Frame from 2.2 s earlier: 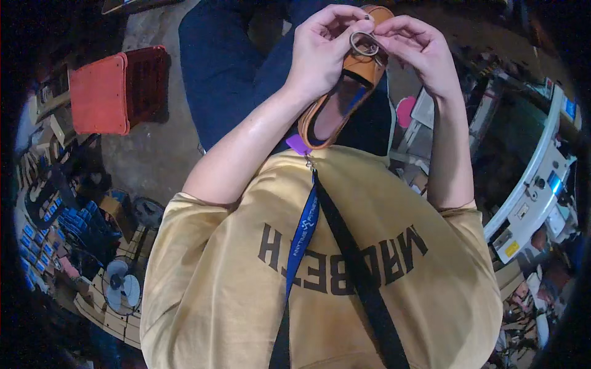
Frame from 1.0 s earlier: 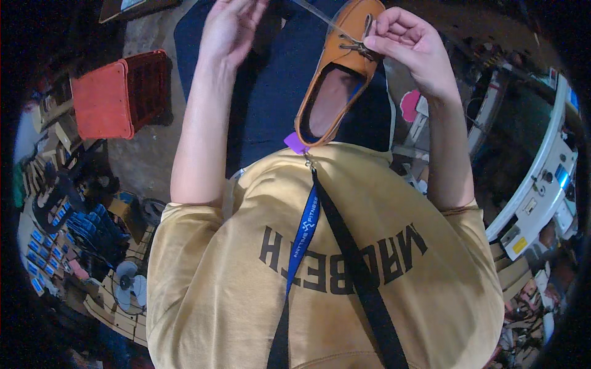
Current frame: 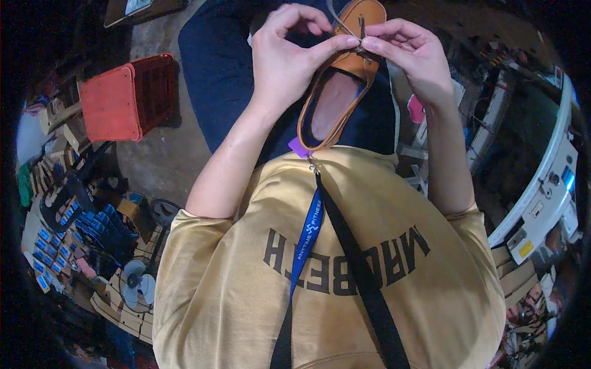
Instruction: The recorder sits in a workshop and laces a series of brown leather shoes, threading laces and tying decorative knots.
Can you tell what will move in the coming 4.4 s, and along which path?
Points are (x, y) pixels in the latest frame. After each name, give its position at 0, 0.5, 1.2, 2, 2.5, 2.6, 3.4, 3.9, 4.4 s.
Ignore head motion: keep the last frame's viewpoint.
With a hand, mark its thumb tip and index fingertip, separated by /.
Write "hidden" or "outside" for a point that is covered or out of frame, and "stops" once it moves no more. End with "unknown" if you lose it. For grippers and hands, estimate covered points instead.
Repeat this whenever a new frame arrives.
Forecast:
dark brown leather lace: (360, 42) (353, 33) (340, 39) (360, 40) (363, 38) (362, 38) (362, 38) (359, 37) (356, 34)
left hand: (337, 32)/(330, 24) (344, 35)/(351, 33) (333, 30)/(347, 34) (354, 31)/(349, 23) (360, 34)/(341, 12) (358, 38)/(343, 18) (352, 29)/(337, 19) (352, 32)/(335, 18) (343, 33)/(330, 20)
right hand: (372, 43)/(367, 30) (358, 41)/(354, 29) (355, 39)/(356, 26) (369, 40)/(368, 26) (371, 42)/(367, 28) (371, 42)/(368, 26) (364, 43)/(368, 31) stops

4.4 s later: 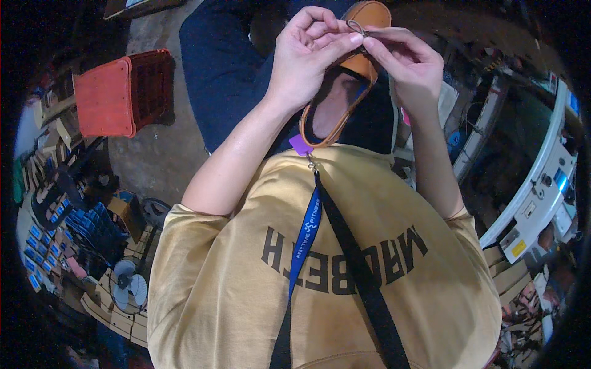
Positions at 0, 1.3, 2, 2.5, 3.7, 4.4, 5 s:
dark brown leather lace: (361, 35) (363, 43) (365, 37) (357, 39) (353, 48) (362, 39) (372, 43)
left hand: (349, 33)/(337, 20) (356, 33)/outside (358, 37)/(350, 20) (358, 43)/(351, 15) (358, 40)/(359, 10) (355, 37)/(351, 17) (360, 41)/(354, 19)
right hand: (367, 44)/(369, 35) (367, 48)/(368, 35) (369, 47)/(371, 37) (365, 50)/(368, 37) (365, 57)/(363, 42) (368, 51)/(372, 37) (368, 51)/(372, 35)

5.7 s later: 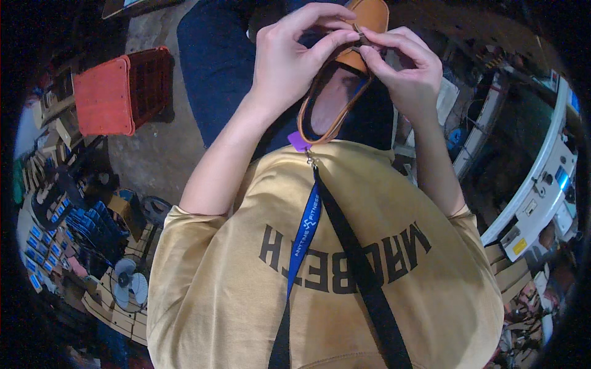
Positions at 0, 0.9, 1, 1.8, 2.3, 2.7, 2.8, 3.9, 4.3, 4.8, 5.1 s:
dark brown leather lace: (361, 39) (355, 36) (354, 31) (357, 29) (360, 38) (351, 51) (356, 52) (355, 50) (365, 50) (362, 45) (356, 45)
left hand: (349, 25)/(343, 7) (345, 32)/(339, 17) (357, 29)/(350, 13) (345, 30)/(340, 9) (348, 33)/(345, 15) (324, 36)/(327, 30) (320, 37)/(324, 30) (336, 35)/(338, 31) (348, 34)/(350, 32) (350, 45)/(350, 34) (345, 45)/(347, 32)
right hand: (363, 49)/(363, 30) (363, 46)/(363, 27) (362, 47)/(361, 32) (361, 47)/(365, 34) (357, 42)/(355, 19) (336, 46)/(339, 35) (332, 46)/(335, 35) (338, 45)/(353, 39) (354, 48)/(362, 38) (353, 49)/(360, 34) (356, 53)/(359, 38)

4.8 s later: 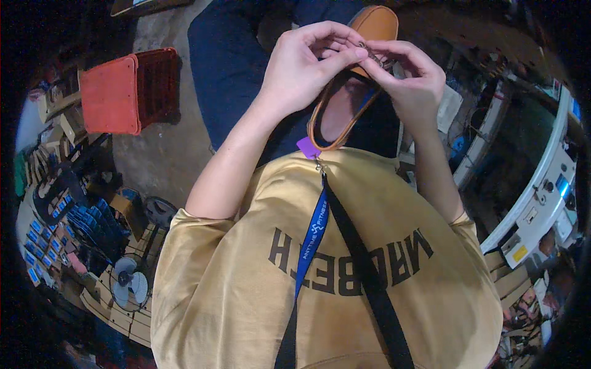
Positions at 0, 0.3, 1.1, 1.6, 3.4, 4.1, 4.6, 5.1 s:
left hand: (360, 54)/(360, 43) (355, 53)/(357, 40) (360, 43)/(355, 23) (366, 51)/(366, 33) (369, 54)/(369, 40) (367, 56)/(369, 43) (364, 51)/(367, 40) (361, 35)/(357, 35)
right hand: (363, 58)/(370, 43) (365, 62)/(369, 47) (389, 47)/(382, 32) (385, 55)/(378, 41) (377, 52)/(386, 41) (384, 55)/(385, 38) (380, 51)/(381, 29) (364, 52)/(370, 29)

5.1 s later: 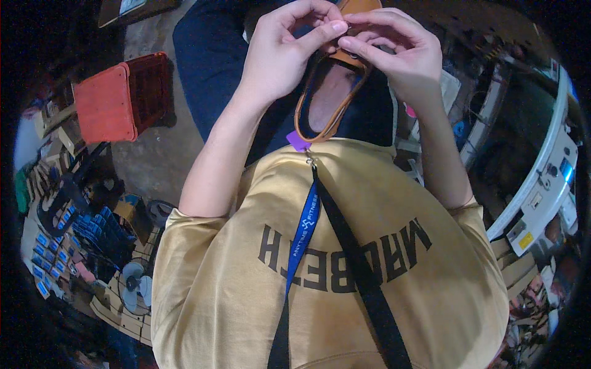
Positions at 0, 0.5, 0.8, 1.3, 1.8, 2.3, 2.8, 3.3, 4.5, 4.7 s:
tan leather shoe: (339, 65) (339, 64) (339, 66) (339, 66) (340, 66) (342, 66) (340, 66) (343, 65) (363, 70) (363, 84)
dark brown leather lace: (349, 50) (353, 48) (357, 50) (353, 40) (347, 42) (349, 42) (345, 45) (350, 46) (367, 59) (362, 78)
left hand: (342, 22)/(339, 22) (344, 23)/(343, 24) (352, 26)/(350, 25) (340, 38)/(351, 1) (348, 47)/(347, 33) (348, 45)/(348, 33) (347, 49)/(346, 34) (346, 51)/(347, 33) (331, 72)/(304, 31) (331, 53)/(346, 33)
right hand: (347, 39)/(352, 15) (355, 26)/(358, 17) (356, 21)/(360, 3) (364, 54)/(369, 30) (355, 46)/(367, 31) (356, 43)/(361, 32) (354, 47)/(374, 26) (354, 48)/(368, 28) (399, 64)/(381, 31) (394, 81)/(373, 49)

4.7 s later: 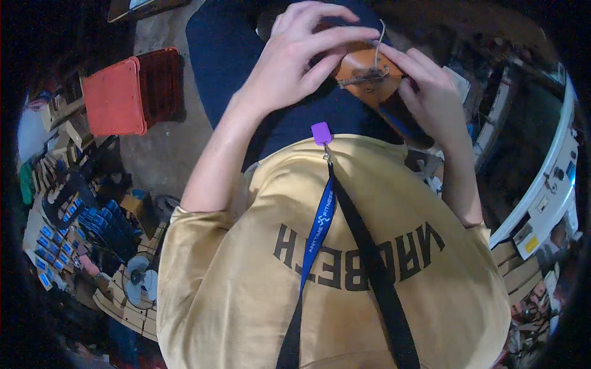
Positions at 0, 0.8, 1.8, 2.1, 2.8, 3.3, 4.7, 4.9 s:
tan leather shoe: (374, 81) (354, 83) (358, 88) (361, 88) (358, 89) stops
dark brown leather lace: (373, 75) (350, 73) (357, 75) (359, 77) (356, 73) (354, 72) (351, 77) (347, 77)
left hand: (343, 50)/(357, 30) (364, 37)/(337, 30) (346, 57)/outside (347, 60)/outside (352, 44)/(358, 19) (346, 43)/(349, 35) (343, 41)/(347, 43) (345, 43)/(347, 42)
right hand: (404, 79)/(384, 46) (370, 60)/(364, 41) (365, 48)/(364, 33) (367, 50)/(365, 17) (362, 55)/(363, 46) (368, 45)/(366, 36) (360, 62)/(352, 58) (353, 69)/(345, 60)

